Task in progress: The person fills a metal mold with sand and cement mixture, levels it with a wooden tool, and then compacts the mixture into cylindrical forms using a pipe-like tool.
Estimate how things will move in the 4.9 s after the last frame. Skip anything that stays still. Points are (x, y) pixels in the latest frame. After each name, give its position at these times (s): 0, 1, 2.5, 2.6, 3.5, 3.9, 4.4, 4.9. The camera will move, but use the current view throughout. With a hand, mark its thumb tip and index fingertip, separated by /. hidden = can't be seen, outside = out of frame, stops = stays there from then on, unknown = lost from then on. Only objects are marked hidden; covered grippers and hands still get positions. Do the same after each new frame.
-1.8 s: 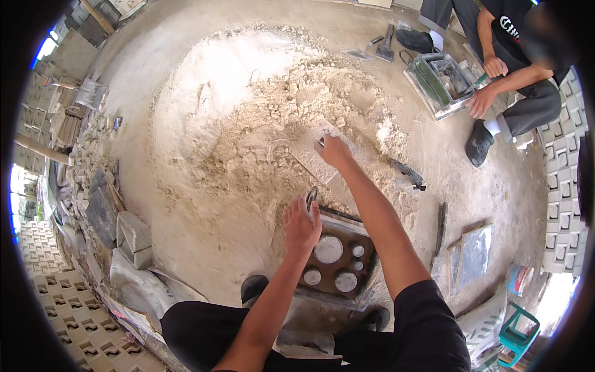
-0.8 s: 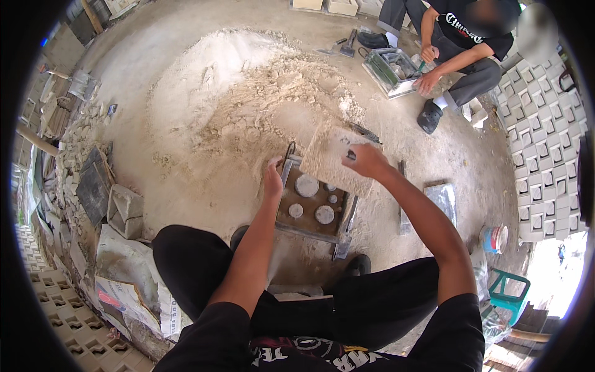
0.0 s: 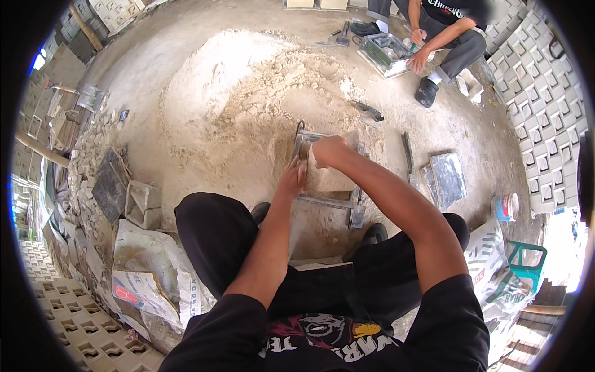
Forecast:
flat rectangular trowel with dark handle: (331, 162) (348, 116) (352, 132) (350, 133) (356, 173) (363, 175) (352, 169) (341, 159)
left hand: (303, 166)/(306, 161) (303, 127)/(291, 123) (279, 135)/(284, 144) (282, 132)/(285, 141) (317, 146)/(317, 155) (319, 148)/(317, 159) (314, 146)/(312, 160) (301, 148)/(299, 168)
right hand: (324, 165)/(324, 158) (343, 117)/(350, 113) (352, 129)/(361, 130) (353, 133)/(362, 133) (350, 173)/(358, 167) (357, 177)/(365, 171) (355, 178)/(362, 170) (339, 170)/(343, 169)

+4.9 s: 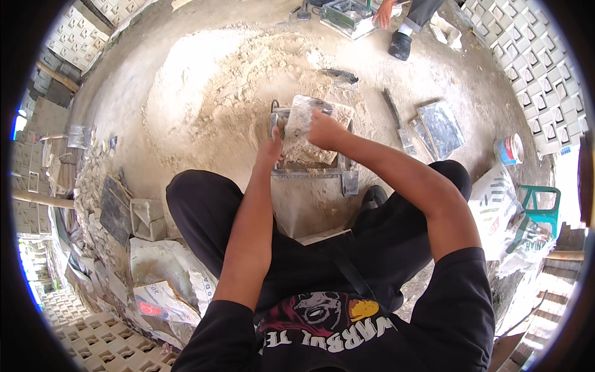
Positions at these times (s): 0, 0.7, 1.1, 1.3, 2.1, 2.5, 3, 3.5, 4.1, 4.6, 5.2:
flat rectangular trowel with dark handle: (316, 128) (323, 101) (326, 98) (306, 94) (285, 80) (300, 123) (305, 137) (290, 119) (356, 101) (362, 103) (354, 104)
left hand: (275, 127)/(281, 148) (269, 133)/(262, 134) (279, 119)/(269, 118) (281, 113)/(271, 112) (276, 114)/(271, 116) (266, 117)/(266, 122) (269, 111)/(283, 116) (253, 95)/(273, 100) (325, 137)/(317, 120) (327, 177)/(332, 155) (335, 173)/(338, 150)
right hand: (317, 139)/(321, 138) (327, 114)/(335, 110) (318, 92)/(331, 91) (302, 88)/(313, 86) (285, 73)/(295, 72) (301, 106)/(311, 119) (306, 121)/(304, 127) (306, 104)/(305, 103) (362, 78)/(361, 88) (361, 78)/(363, 92) (356, 76)/(354, 86)

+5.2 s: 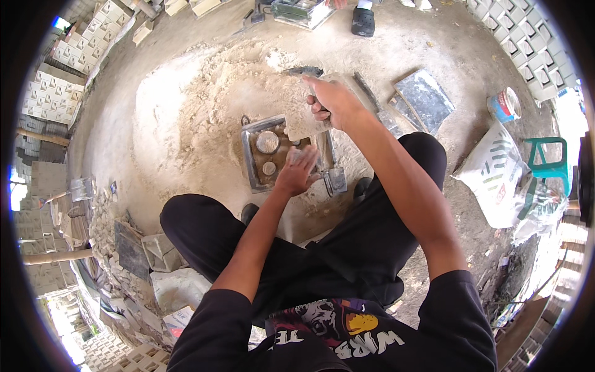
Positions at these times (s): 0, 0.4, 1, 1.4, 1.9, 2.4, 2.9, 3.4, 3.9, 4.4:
flat rectangular trowel with dark handle: (311, 108) (323, 102) (309, 108) (313, 104) (294, 106) (283, 92) (249, 100) (252, 90) (292, 97) (275, 93)
left hand: (319, 175)/(317, 151) (311, 138)/(301, 117) (285, 149)/(267, 134) (305, 169)/(295, 147) (266, 166)/(247, 151) (256, 137)/(242, 133) (259, 141)/(245, 137) (255, 142)/(247, 137) (253, 139)/(247, 132) (252, 131)/(256, 130)
right hand: (305, 78)/(307, 89) (321, 72)/(325, 88) (305, 79)/(308, 90) (305, 76)/(312, 94) (292, 81)/(296, 96) (270, 85)/(289, 84) (242, 99)/(253, 95) (253, 88)/(262, 84) (296, 98)/(304, 90) (286, 98)/(288, 94)

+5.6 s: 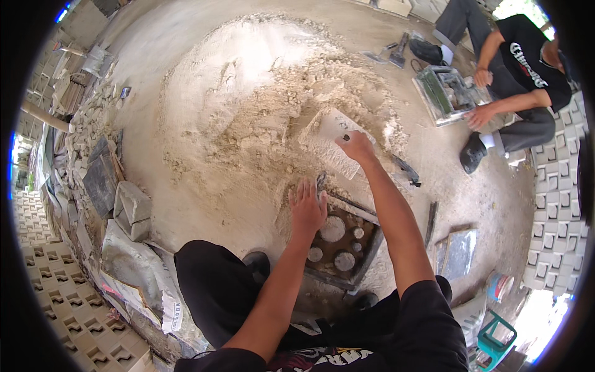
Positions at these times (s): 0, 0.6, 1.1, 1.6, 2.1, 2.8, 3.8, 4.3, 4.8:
flat rectangular trowel with dark handle: (338, 143) (354, 223) (348, 237) (365, 228) (410, 226) (401, 208) (360, 154) (353, 160) (353, 160)
left hand: (324, 194)/(313, 179) (297, 198)/(302, 195) (305, 209)/(307, 208) (326, 209)/(329, 206) (340, 215)/(341, 206) (323, 196)/(316, 181) (317, 202)/(313, 185) (326, 218)/(318, 194) (359, 260)/(364, 239)
right hand: (337, 141)/(346, 139) (352, 231)/(363, 221) (340, 247)/(354, 236) (370, 240)/(374, 237) (398, 228)/(402, 224) (399, 191)/(395, 194) (352, 151)/(351, 151) (385, 182)/(383, 182) (381, 243)/(378, 245)

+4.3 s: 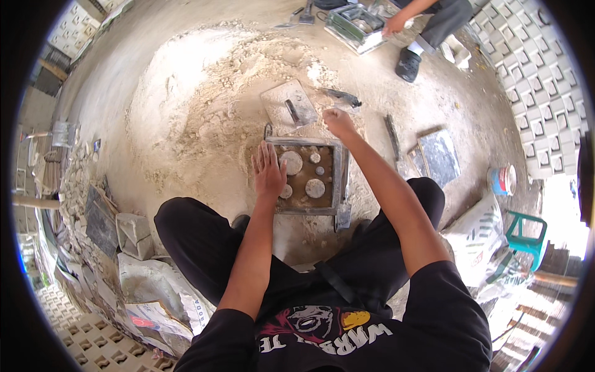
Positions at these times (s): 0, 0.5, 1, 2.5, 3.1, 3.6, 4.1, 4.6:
metal tamper with pipe handle and flat head: (346, 195) (346, 195) (343, 186) (371, 151) (343, 144) (347, 140) (355, 136) (350, 141)
left hand: (285, 161)/(270, 144) (332, 188)/(326, 167) (300, 180)/(282, 163) (277, 155)/(268, 143) (268, 160)/(268, 164) (269, 161)/(269, 165) (268, 162)/(268, 168) (264, 161)/(260, 169)
right hand: (324, 112)/(324, 115) (351, 171)/(352, 175) (337, 179)/(343, 173) (368, 114)/(359, 138) (360, 103)/(349, 128) (355, 118)/(349, 141) (367, 115)/(362, 141) (369, 118)/(362, 145)

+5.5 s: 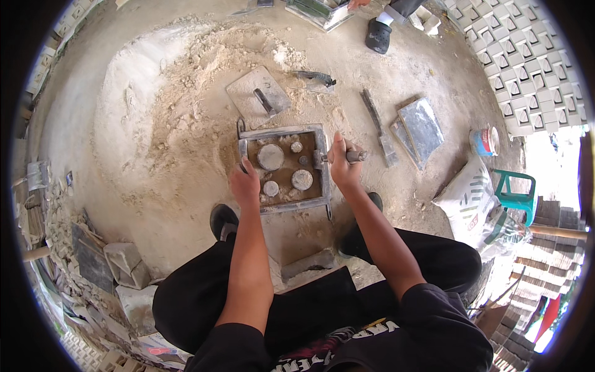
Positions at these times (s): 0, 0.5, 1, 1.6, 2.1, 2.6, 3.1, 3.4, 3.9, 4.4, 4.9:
metal tamper with pipe handle and flat head: (337, 158) (339, 170) (343, 179) (339, 190) (343, 176) (342, 155) (345, 143) (344, 137) (339, 132) (340, 132) (342, 152)
right hand: (336, 136)/(338, 159) (338, 144)/(340, 169) (343, 154)/(343, 178) (344, 165)/(341, 188) (350, 149)/(346, 173) (352, 125)/(350, 147) (351, 115)/(348, 139) (350, 107)/(345, 129) (343, 104)/(330, 126) (343, 107)/(335, 130) (343, 129)/(338, 152)

